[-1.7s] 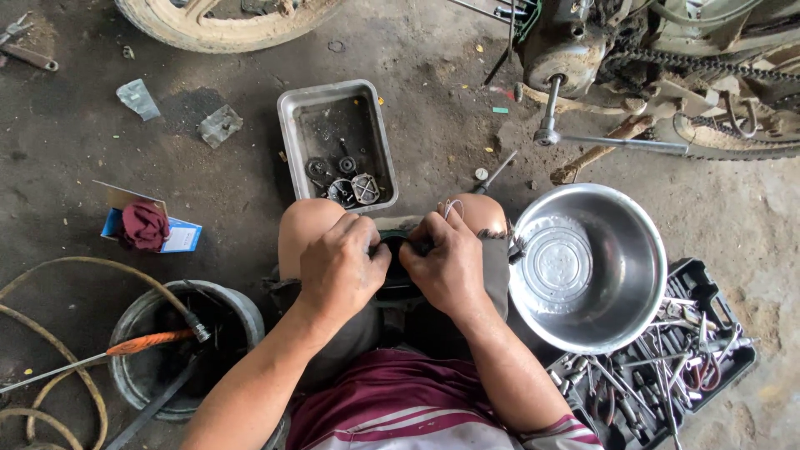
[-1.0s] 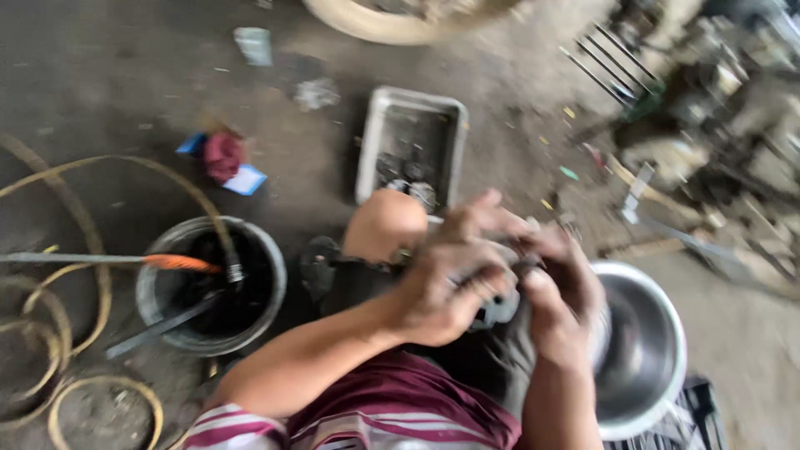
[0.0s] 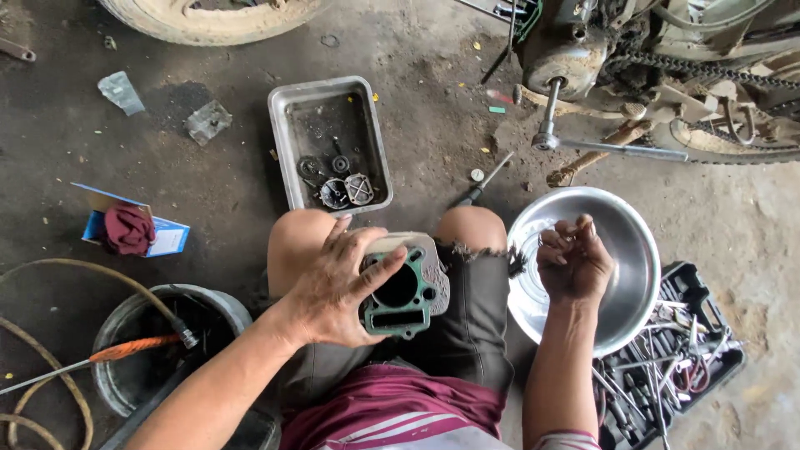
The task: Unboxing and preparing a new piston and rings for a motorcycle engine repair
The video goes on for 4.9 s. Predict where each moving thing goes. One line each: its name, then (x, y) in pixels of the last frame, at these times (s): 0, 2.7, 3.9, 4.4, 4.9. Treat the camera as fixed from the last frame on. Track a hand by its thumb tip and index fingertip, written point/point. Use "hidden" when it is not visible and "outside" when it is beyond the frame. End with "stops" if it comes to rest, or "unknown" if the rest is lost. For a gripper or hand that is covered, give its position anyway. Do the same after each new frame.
finned engine cylinder block with green gasket: (402, 285) (262, 169) stops
silver piston: hidden hidden hidden (439, 104) (368, 147)
plastic bottle with red neck: hidden hidden outside outside (246, 383)
left hand: (395, 331)/(410, 248) (339, 235)/(323, 209) outside (230, 442)/outside unknown
right hand: (590, 228)/(585, 222) (414, 216)/(416, 198) (413, 109)/(412, 115) (443, 89)/(439, 86) (379, 126)/(369, 125)

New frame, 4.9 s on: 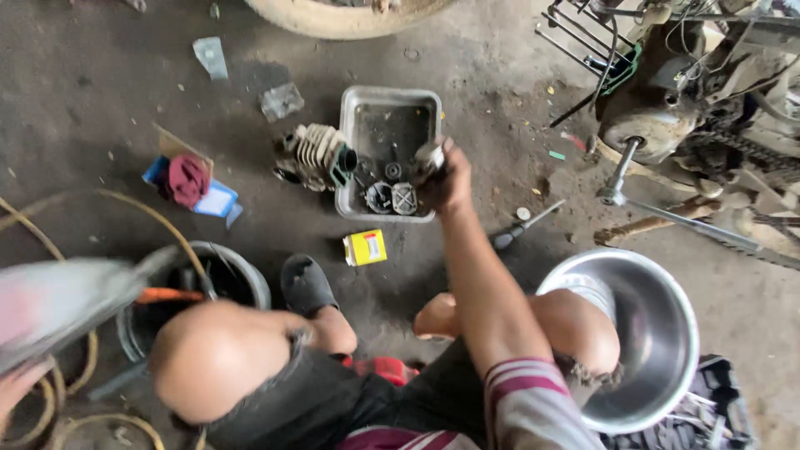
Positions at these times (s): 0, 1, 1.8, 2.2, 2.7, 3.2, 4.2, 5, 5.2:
silver piston: (429, 159) (400, 181) (405, 175) (397, 178) (396, 179) (399, 177) (398, 173) (410, 144) (407, 150)
plastic bottle with red neck: (250, 361) (357, 216) (353, 223) (348, 224) (352, 225) (351, 227) (350, 225) (308, 225) (276, 222)
right hand: (446, 141)/(435, 138) (410, 165)/(401, 170) (417, 158)/(398, 169) (409, 164)/(400, 164) (408, 162)/(397, 165) (410, 158)/(393, 168) (409, 155)/(396, 157) (412, 135)/(413, 134) (410, 138)/(411, 146)

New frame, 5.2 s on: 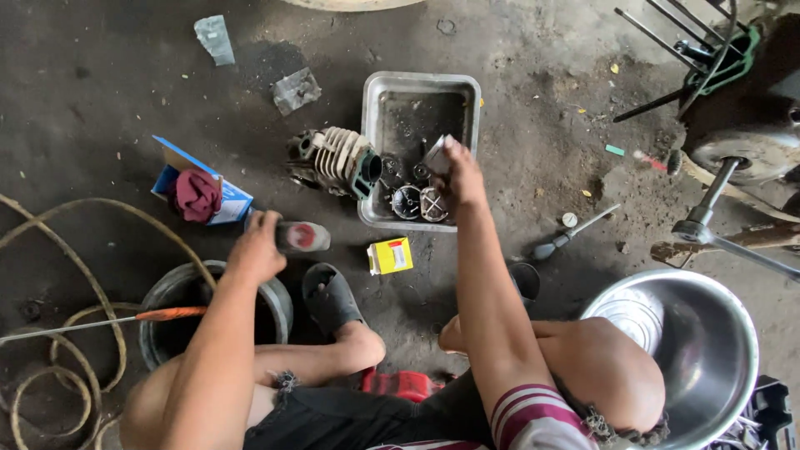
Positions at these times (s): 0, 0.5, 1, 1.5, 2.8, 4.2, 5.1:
silver piston: (440, 155) (448, 136) (462, 163) (438, 179) (573, 265) (611, 315) (725, 282)
orange air blow gun with long nozzle: (160, 314) (160, 314) (160, 314) (94, 364) (498, 258) outside (580, 406)
long tan air hose: (94, 200) (94, 200) (94, 200) (94, 200) (130, 229) (314, 219) hidden
thin metal piston rings: hidden hidden hidden hidden (565, 242) (658, 321) hidden
left hand: (281, 256)/(279, 225) (199, 278)/(190, 236) (176, 320)/(183, 337) (127, 377)/(86, 365) (213, 315)/(223, 285) (433, 317)/(421, 293) (546, 408)/(535, 352)
right hand: (444, 142)/(445, 148) (467, 128)/(442, 133) (472, 143)/(459, 154) (441, 164)/(440, 164) (509, 295)/(506, 274) (539, 331)/(559, 331) (724, 277)/(690, 273)

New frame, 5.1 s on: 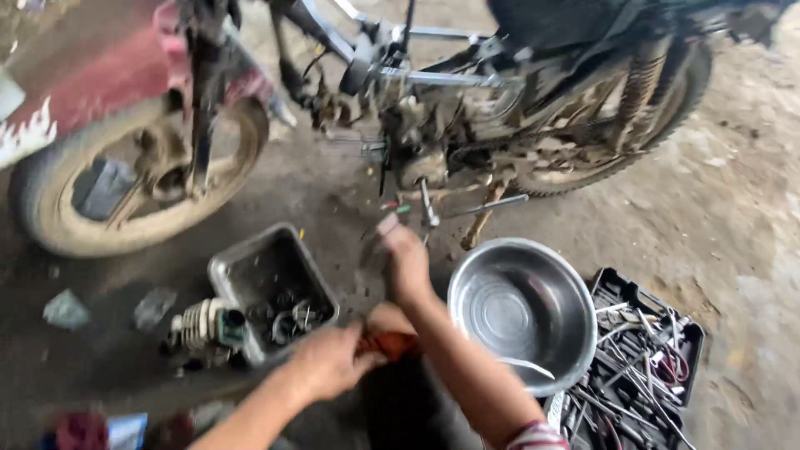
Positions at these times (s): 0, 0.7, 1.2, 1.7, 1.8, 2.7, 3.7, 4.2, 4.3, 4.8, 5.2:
silver piston: (389, 228) (320, 219) (320, 231) (321, 230) (324, 231) (308, 233) (308, 223) (290, 251) (277, 252) (211, 290) (226, 277)
orange air blow gun with long nozzle: (390, 342) (177, 440) (227, 382) (217, 394) (210, 394) (208, 401) (201, 396) (193, 395) (160, 414) outside outside
left hand: (379, 362)/(360, 336) outside/(183, 423) (228, 392)/(220, 371) (222, 403)/(213, 380) (218, 402)/(209, 378) (215, 407)/(206, 385) (207, 400)/(199, 377) (143, 378)/(142, 345) (116, 410)/(117, 379) outside outside
right hand: (384, 226)/(374, 234) (330, 204)/(326, 196) (328, 218)/(330, 216) (332, 211)/(316, 215) (335, 212)/(314, 220) (326, 215)/(303, 213) (288, 238)/(305, 205) (301, 225)/(273, 232) (289, 226)/(257, 236) (216, 266)/(195, 284) (230, 250)/(202, 269)

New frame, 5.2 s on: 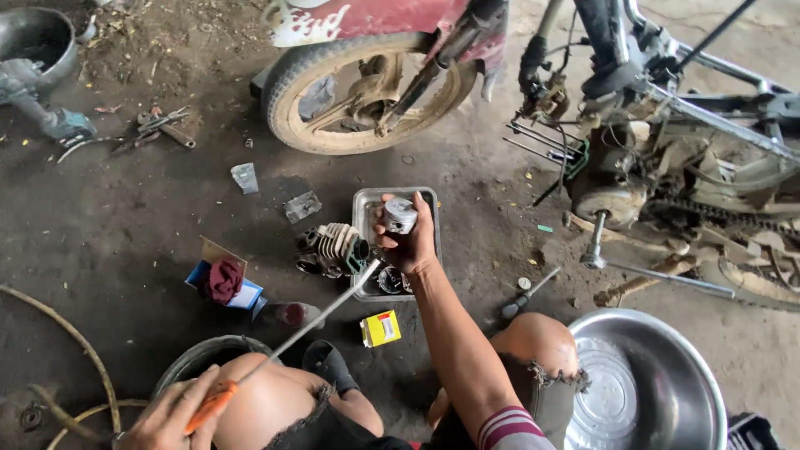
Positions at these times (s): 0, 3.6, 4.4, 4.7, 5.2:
silver piston: (400, 215) (428, 236) (439, 284) (427, 279) (414, 261)
long tan air hose: (69, 420) (258, 390) stops
thin metal piston rings: hidden hidden (509, 277) (492, 259) (456, 243)
right hand: (414, 194)/(386, 199) (461, 222)/(437, 226) (460, 292)/(450, 273) (462, 279)/(431, 247) (411, 286)/(405, 221)

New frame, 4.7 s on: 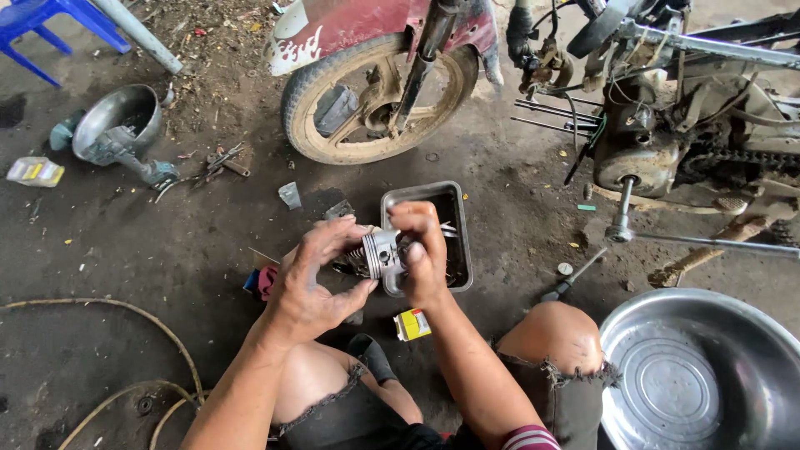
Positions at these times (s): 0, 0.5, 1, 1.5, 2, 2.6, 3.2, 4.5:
silver piston: (382, 254) (376, 240) (376, 241) (376, 242) (376, 242) (375, 240) (382, 237) (441, 250)
thin metal piston rings: (448, 230) (425, 222) (424, 221) (434, 224) (438, 229) (430, 222) (437, 219) hidden
left hand: (372, 282)/(353, 222) (358, 260)/(355, 226) (362, 264)/(348, 216) (358, 259)/(352, 217) (366, 267)/(345, 210) (362, 265)/(324, 204) (366, 268)/(333, 193) (385, 240)/(384, 247)
right hand: (414, 251)/(391, 226) (381, 264)/(377, 207) (375, 269)/(375, 217) (371, 261)/(382, 230) (376, 253)/(383, 241) (388, 267)/(386, 199) (374, 262)/(385, 221) (460, 229)/(424, 252)

